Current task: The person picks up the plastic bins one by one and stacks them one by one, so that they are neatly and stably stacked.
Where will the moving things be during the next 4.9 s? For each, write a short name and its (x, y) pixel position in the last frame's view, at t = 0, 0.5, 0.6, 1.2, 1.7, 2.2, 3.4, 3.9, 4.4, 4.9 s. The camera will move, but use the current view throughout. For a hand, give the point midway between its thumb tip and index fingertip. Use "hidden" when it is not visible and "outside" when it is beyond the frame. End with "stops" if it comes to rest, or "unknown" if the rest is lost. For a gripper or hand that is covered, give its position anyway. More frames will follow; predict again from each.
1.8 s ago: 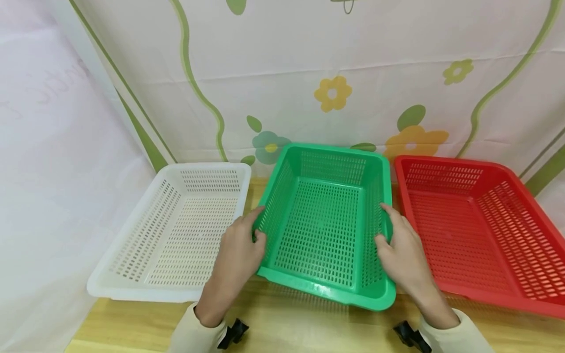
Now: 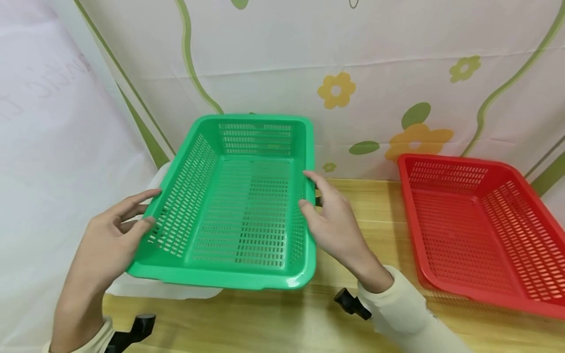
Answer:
green plastic basket: (240, 204) (209, 205) (199, 206) (175, 207) (173, 207) (177, 213) (180, 222) (181, 225) stops
left hand: (152, 203) (116, 206) (106, 206) (75, 202) (76, 202) (92, 211) (98, 226) (99, 229) (101, 231) (101, 233)
right hand: (302, 184) (263, 187) (255, 187) (228, 189) (223, 191) (225, 197) (225, 209) stops

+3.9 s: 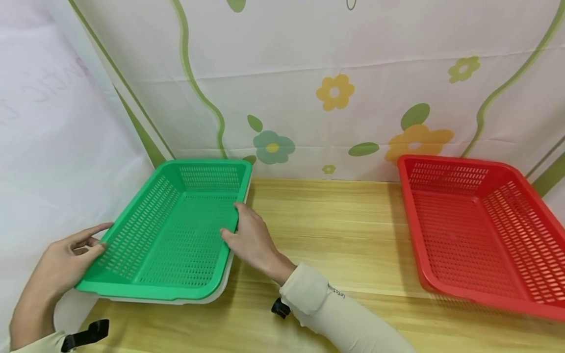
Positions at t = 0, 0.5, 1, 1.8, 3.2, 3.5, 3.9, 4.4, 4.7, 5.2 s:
green plastic basket: (183, 229) (184, 230) (184, 230) (185, 231) (208, 223) (218, 222) (236, 220) (256, 219) (268, 218) (282, 219)
left hand: (102, 234) (104, 236) (105, 239) (108, 234) (135, 227) (147, 224) (166, 222) (189, 223) (200, 223) (216, 223)
right hand: (226, 215) (227, 215) (227, 216) (228, 215) (251, 208) (262, 207) (283, 205) (305, 205) (318, 204) (335, 205)

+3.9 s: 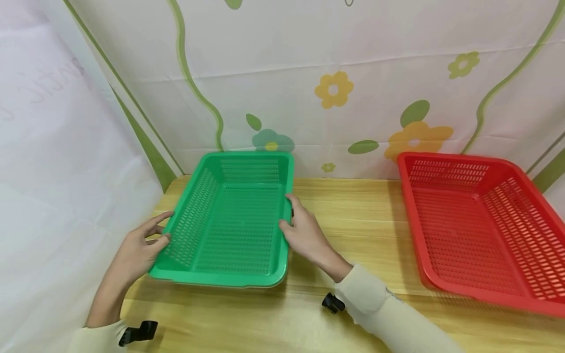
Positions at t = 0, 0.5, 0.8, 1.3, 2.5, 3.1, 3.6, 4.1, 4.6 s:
green plastic basket: (236, 220) (256, 218) (267, 217) (282, 218) (286, 218) stops
left hand: (166, 222) (189, 223) (200, 223) (216, 223) (222, 222) (233, 226) (272, 231) (327, 235) (383, 241)
right hand: (283, 204) (305, 204) (317, 203) (335, 204) (340, 205) (344, 208) (364, 209) (401, 215) (450, 220)

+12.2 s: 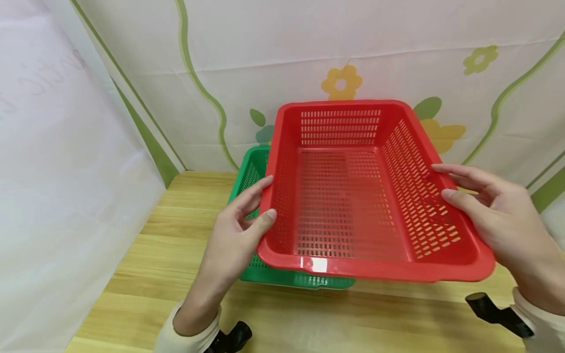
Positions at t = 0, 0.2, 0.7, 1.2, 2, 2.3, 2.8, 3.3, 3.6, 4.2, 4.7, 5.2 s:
red plastic basket: (353, 192) (355, 192) (364, 190) (366, 189) (366, 185) (367, 186) (364, 188) (364, 190) (364, 190) (363, 192) (365, 191) hidden
left hand: (274, 194) (276, 194) (277, 195) (276, 197) (276, 199) (277, 203) (274, 207) (273, 210) stops

